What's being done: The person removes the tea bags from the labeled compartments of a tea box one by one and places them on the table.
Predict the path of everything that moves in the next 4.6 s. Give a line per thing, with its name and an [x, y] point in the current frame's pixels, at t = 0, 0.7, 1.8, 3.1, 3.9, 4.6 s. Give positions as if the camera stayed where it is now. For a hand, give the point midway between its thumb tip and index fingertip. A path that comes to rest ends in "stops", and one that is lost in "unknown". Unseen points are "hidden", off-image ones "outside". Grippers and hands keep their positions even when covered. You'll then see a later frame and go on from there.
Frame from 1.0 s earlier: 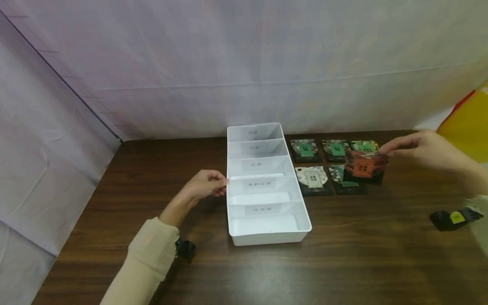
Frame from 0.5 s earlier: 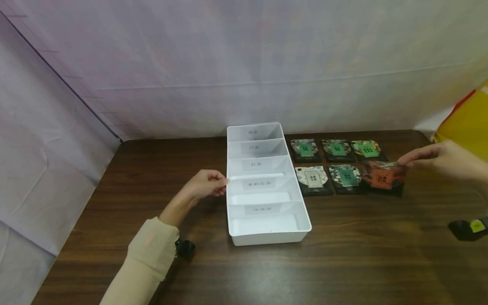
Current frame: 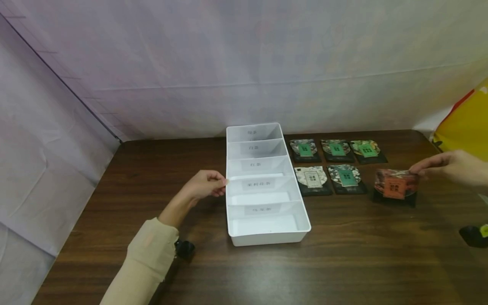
red tea bag packet: [395, 187] [392, 183] [385, 187] [379, 179] stops
right hand: [415, 170] [411, 166] [393, 186] [385, 182] [385, 181] [383, 175]

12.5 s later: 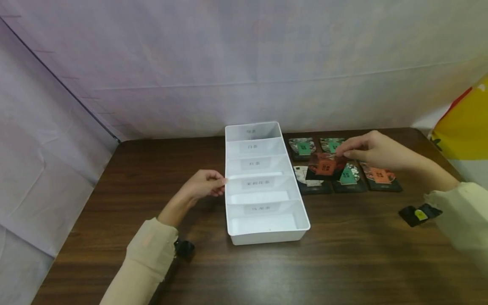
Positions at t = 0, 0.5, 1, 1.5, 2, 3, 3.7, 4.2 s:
red tea bag packet: hidden [327, 186] [325, 199] [326, 209] [325, 214] stops

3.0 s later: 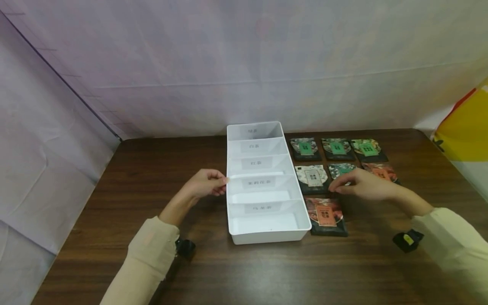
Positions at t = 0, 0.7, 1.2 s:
right hand: [337, 189] [332, 171] [324, 159]

